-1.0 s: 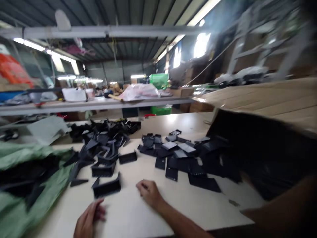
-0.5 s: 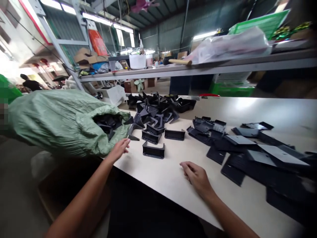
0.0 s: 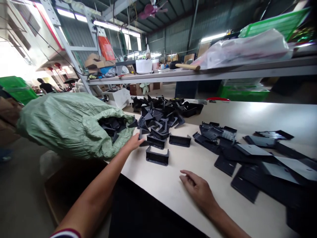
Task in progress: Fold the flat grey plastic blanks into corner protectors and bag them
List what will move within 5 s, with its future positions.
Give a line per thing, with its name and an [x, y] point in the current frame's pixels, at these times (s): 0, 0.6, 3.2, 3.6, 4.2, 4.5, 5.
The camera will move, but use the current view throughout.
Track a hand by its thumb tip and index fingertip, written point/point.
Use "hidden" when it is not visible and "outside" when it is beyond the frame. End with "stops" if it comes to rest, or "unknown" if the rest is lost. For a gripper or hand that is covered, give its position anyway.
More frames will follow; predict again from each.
dark grey ribbed plastic bracket: [157, 157] [160, 163] hidden [152, 198] [146, 190] [148, 179] [146, 173]
dark grey plastic cover plate with keyhole: hidden hidden outside [203, 178] [186, 174] [158, 173] [153, 174]
left hand: [144, 137]/[140, 133] [137, 184]/[139, 181] unknown
right hand: [181, 177]/[181, 172] [169, 166]/[168, 163] outside [208, 193]/[206, 175] [189, 186]/[186, 171] [159, 192]/[161, 169] [150, 191]/[153, 171]

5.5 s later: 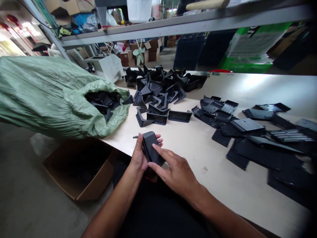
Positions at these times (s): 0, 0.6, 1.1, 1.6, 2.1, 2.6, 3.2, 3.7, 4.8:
dark grey ribbed plastic bracket: [146, 149] [152, 155] [153, 153] [151, 151] [157, 155] [153, 150] [148, 150] [146, 149] [153, 153]
dark grey plastic cover plate with keyhole: [154, 149] [161, 156] [160, 157] [165, 160] [162, 154] [157, 148] [154, 158] [151, 155] [158, 148]
left hand: [140, 132]/[158, 136] [148, 133]/[164, 134] [152, 132]/[152, 138] [146, 129]/[149, 132] [153, 145]/[147, 152] [145, 145]/[148, 145] [149, 141]/[151, 141] unknown
right hand: [151, 163]/[153, 145] [160, 143]/[155, 142] [155, 162]/[156, 157] [172, 152]/[169, 155] [163, 133]/[170, 145] [161, 148]/[156, 148] [155, 160]/[151, 144] [148, 161]/[148, 142] [180, 143]/[174, 148]

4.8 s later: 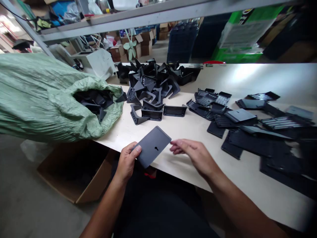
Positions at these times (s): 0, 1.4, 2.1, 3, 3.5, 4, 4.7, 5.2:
dark grey ribbed plastic bracket: [148, 151] [130, 164] hidden hidden hidden hidden hidden hidden
dark grey plastic cover plate with keyhole: [153, 145] [140, 172] hidden hidden hidden hidden hidden hidden
dark grey ribbed plastic bracket: [121, 98] [121, 98] [121, 98] [121, 98] [120, 95] [124, 95] [118, 113] [155, 135]
left hand: [140, 147]/[139, 156] [126, 152]/[133, 155] [96, 179]/[101, 174] [123, 119]/[123, 119] [122, 92]/[120, 98] [129, 97]/[126, 100] [115, 113]/[114, 119] [145, 141]/[149, 142]
right hand: [174, 139]/[168, 144] [142, 161]/[137, 164] [150, 146]/[149, 148] [153, 141]/[148, 145] [157, 138]/[149, 143] [155, 136]/[146, 142] [155, 136]/[148, 139] [150, 128]/[148, 132]

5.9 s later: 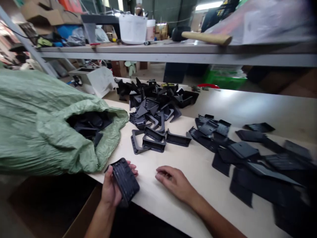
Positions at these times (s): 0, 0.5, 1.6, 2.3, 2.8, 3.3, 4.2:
dark grey ribbed plastic bracket: [125, 180] [137, 164] hidden hidden [142, 182] [151, 170] [152, 175]
dark grey plastic cover plate with keyhole: hidden hidden [233, 150] [193, 178] [189, 172] [164, 176] [165, 191]
left hand: [115, 164]/[131, 164] [137, 149]/[143, 151] unknown
right hand: [156, 176]/[156, 172] [175, 154]/[174, 143] [240, 158]/[238, 158] [198, 177]/[195, 166] [191, 186]/[185, 167] [160, 192]/[162, 165] [163, 181]/[156, 174]

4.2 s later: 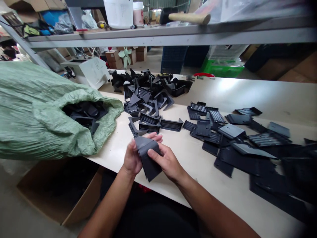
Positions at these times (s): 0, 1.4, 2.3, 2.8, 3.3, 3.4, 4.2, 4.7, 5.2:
dark grey ribbed plastic bracket: [142, 151] [145, 159] [134, 155] [139, 157] [138, 159] [139, 159] [131, 158] [136, 158] [137, 159]
dark grey plastic cover plate with keyhole: [150, 159] [151, 159] [136, 163] [144, 164] [143, 167] [145, 167] [139, 167] [142, 165] [143, 166]
left hand: [136, 137]/[153, 135] [144, 149]/[137, 157] [135, 142]/[139, 142] [138, 148]/[140, 147] [136, 150]/[140, 149] [137, 149]/[140, 148] [130, 145]/[131, 146] [134, 148]/[135, 148] [133, 149]/[135, 149]
right hand: [148, 150]/[144, 149] [150, 141]/[160, 152] [141, 169]/[141, 168] [141, 172]/[140, 150] [140, 178]/[141, 151] [141, 178]/[142, 150] [148, 167]/[140, 163] [144, 164]/[140, 165] [137, 180]/[138, 159]

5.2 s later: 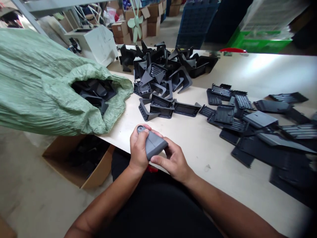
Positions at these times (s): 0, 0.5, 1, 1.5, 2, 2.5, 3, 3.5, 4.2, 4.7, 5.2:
dark grey ribbed plastic bracket: [150, 140] [138, 141] [152, 145] [157, 142] [158, 141] [158, 150] [159, 156] [164, 162] [178, 178] [190, 190] [190, 197]
dark grey plastic cover plate with keyhole: [157, 147] [147, 148] [159, 146] [162, 139] [161, 151] [163, 159] [166, 166] [173, 168] [184, 175] [194, 202] [197, 209]
left hand: [147, 129]/[149, 129] [137, 129]/[138, 130] [145, 130]/[146, 138] [153, 144]/[148, 147] [160, 134]/[162, 133] [159, 140]/[161, 140] [157, 145]/[160, 145] [153, 146]/[153, 148] [169, 179]/[164, 175] [193, 184]/[193, 174] [191, 195]/[191, 180]
right hand: [150, 160]/[151, 140] [155, 148]/[150, 145] [163, 135]/[162, 143] [168, 136]/[163, 140] [161, 155]/[157, 150] [160, 166]/[158, 159] [167, 176]/[162, 160] [183, 163]/[177, 170] [205, 177]/[189, 171] [199, 221]/[184, 187] [197, 229]/[191, 185]

